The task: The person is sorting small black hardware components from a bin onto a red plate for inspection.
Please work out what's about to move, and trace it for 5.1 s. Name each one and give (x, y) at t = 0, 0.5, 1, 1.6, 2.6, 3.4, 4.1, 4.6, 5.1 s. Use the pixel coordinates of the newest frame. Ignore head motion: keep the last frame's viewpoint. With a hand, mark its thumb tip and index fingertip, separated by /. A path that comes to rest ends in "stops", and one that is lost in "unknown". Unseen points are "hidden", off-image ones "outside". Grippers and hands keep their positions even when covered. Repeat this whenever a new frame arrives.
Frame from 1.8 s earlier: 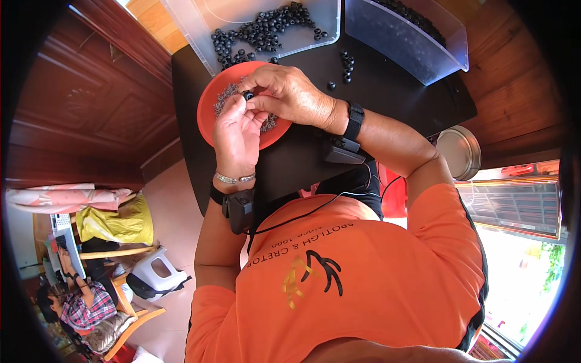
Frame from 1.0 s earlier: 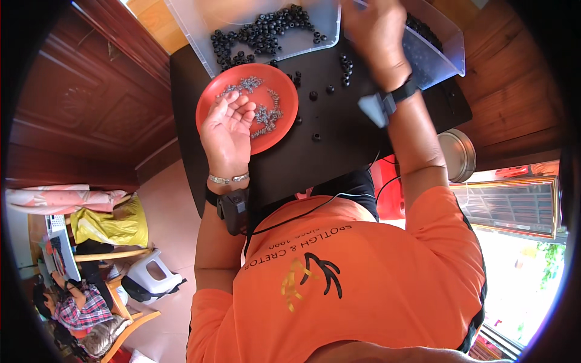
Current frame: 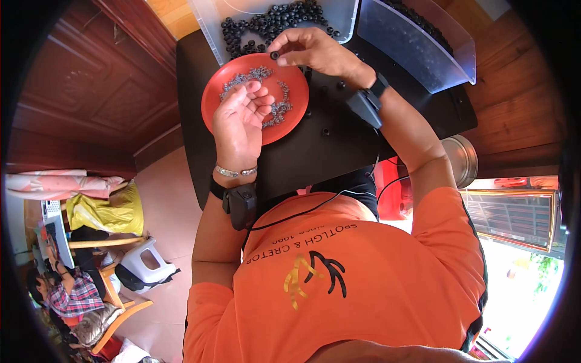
small black bead: (274, 55) (264, 89) (263, 87) (262, 86) (212, 85) (215, 83) (216, 83) (229, 82) (258, 85)
left hand: (242, 88)/(253, 85) (252, 88)/(263, 82) (253, 90)/(261, 83) (251, 89)/(263, 83) (205, 87)/(216, 83) (205, 87)/(220, 82) (207, 87)/(222, 82) (220, 85)/(234, 82) (248, 88)/(256, 84)
right hand: (280, 63)/(271, 55) (269, 93)/(257, 83) (271, 93)/(262, 81) (268, 93)/(261, 81) (276, 89)/(268, 87) (274, 91)/(268, 85) (266, 93)/(260, 90) (265, 80)/(260, 75) (266, 79)/(254, 74)

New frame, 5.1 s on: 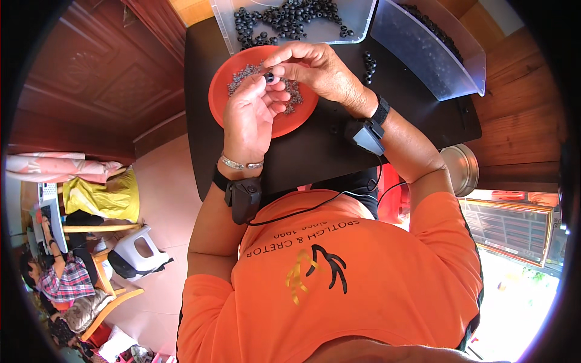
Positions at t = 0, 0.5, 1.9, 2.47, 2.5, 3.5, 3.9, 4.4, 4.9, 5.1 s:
small black bead: (269, 77) (261, 80) (250, 77) (256, 78) (257, 78) (277, 83) (280, 83) (273, 83) stops
left hand: (259, 79)/(267, 76) (251, 78)/(265, 75) (239, 76)/(256, 78) (244, 79)/(260, 80) (245, 79)/(261, 79) (264, 79)/(282, 83) (268, 80)/(285, 84) (260, 79)/(279, 79) stops
right hand: (278, 72)/(266, 66) (270, 86)/(264, 74) (329, 57)/(322, 48) (316, 58)/(316, 51) (317, 58)/(316, 51) (291, 67)/(278, 67) (288, 76)/(277, 75) (282, 91)/(271, 78) (280, 88)/(270, 76) (283, 77)/(273, 71)

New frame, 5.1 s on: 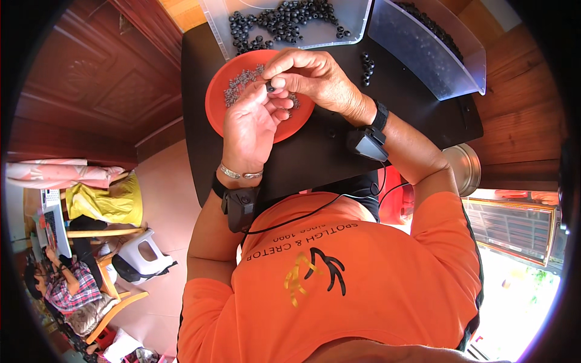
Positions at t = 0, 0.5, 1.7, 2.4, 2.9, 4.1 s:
left hand: (257, 86)/(271, 81) (252, 83)/(262, 80) (253, 85)/(267, 86) (253, 86)/(266, 88) (247, 85)/(257, 86) (265, 87)/(276, 83)
right hand: (277, 83)/(266, 77) (271, 95)/(265, 78) (269, 101)/(268, 85) (306, 41)/(310, 24) (348, 8)/outside (286, 94)/(280, 78)

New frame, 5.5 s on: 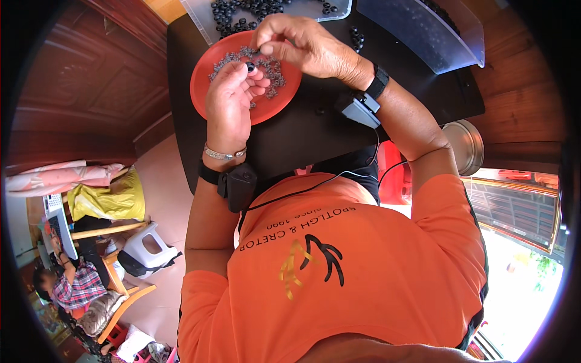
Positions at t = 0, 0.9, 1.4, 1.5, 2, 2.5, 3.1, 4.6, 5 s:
small black bead: (250, 67) (214, 61) (200, 62) (201, 62) (217, 58) (255, 63) (225, 61) (259, 66) (253, 65)
left hand: (239, 66)/(249, 66) (205, 65)/(221, 62) (192, 66)/(206, 63) (193, 66)/(207, 63) (209, 61)/(222, 60) (242, 64)/(253, 60) (217, 63)/(231, 61) (246, 67)/(261, 63) (243, 65)/(256, 62)
right hand: (264, 52)/(263, 47) (268, 90)/(264, 84) (268, 61)/(261, 56) (266, 71)/(261, 67) (262, 62)/(260, 58) (255, 54)/(248, 58) (276, 64)/(272, 58) (266, 56)/(253, 56) (264, 68)/(248, 61)

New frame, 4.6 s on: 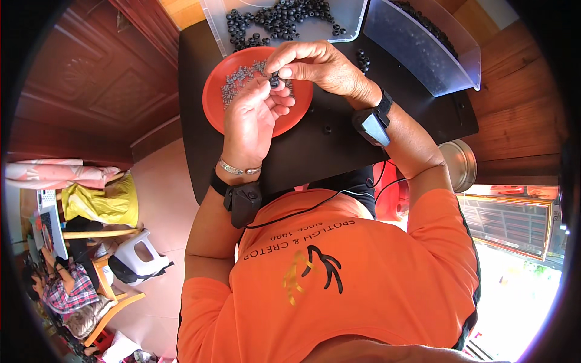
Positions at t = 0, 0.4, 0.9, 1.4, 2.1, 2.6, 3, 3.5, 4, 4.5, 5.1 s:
red plate: (258, 92) (258, 92) (258, 92) (258, 92) (258, 92) (273, 92) (274, 101) stops
small black bead: (274, 83) (269, 81) (262, 79) (262, 79) hidden hidden hidden hidden hidden hidden hidden
small black bead: hidden hidden hidden hidden hidden hidden hidden hidden (282, 66) (275, 78) (268, 78)
left hand: (262, 82)/(276, 80) (259, 80)/(271, 78) (250, 80)/(257, 79) (248, 78)/(259, 69) (218, 79)/(228, 76) (204, 80)/(214, 76) (206, 78)/(216, 75) (216, 77)/(226, 75) (251, 77)/(271, 77) (265, 82)/(277, 74) (256, 77)/(273, 69)
right hand: (282, 73)/(269, 72) (279, 85)/(265, 76) (268, 89)/(259, 73) (264, 86)/(257, 75) (337, 16)/(341, 12) (296, 58)/(293, 49) (271, 54)/(266, 51) (323, 49)/(316, 42) (290, 75)/(273, 53) (280, 87)/(262, 63) (274, 93)/(257, 62)

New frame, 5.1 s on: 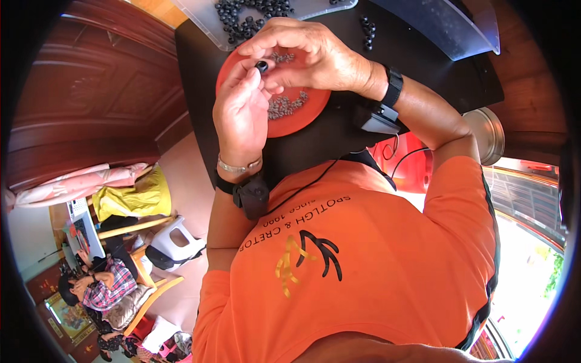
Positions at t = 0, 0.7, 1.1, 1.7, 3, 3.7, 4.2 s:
small black bead: (261, 66) (207, 70) (208, 67) (213, 79) (267, 59) (268, 64) (236, 62)
left hand: (248, 69)/(266, 56) (198, 76)/(214, 67) (199, 71)/(213, 66) (203, 85)/(220, 80) (255, 62)/(272, 60) (259, 62)/(270, 58) (227, 65)/(241, 63)
right hand: (272, 80)/(245, 54) (275, 87)/(260, 75) (291, 82)/(282, 81) (278, 99)/(271, 94) (271, 47)/(260, 51) (272, 62)/(258, 61) (317, 21)/(314, 17)

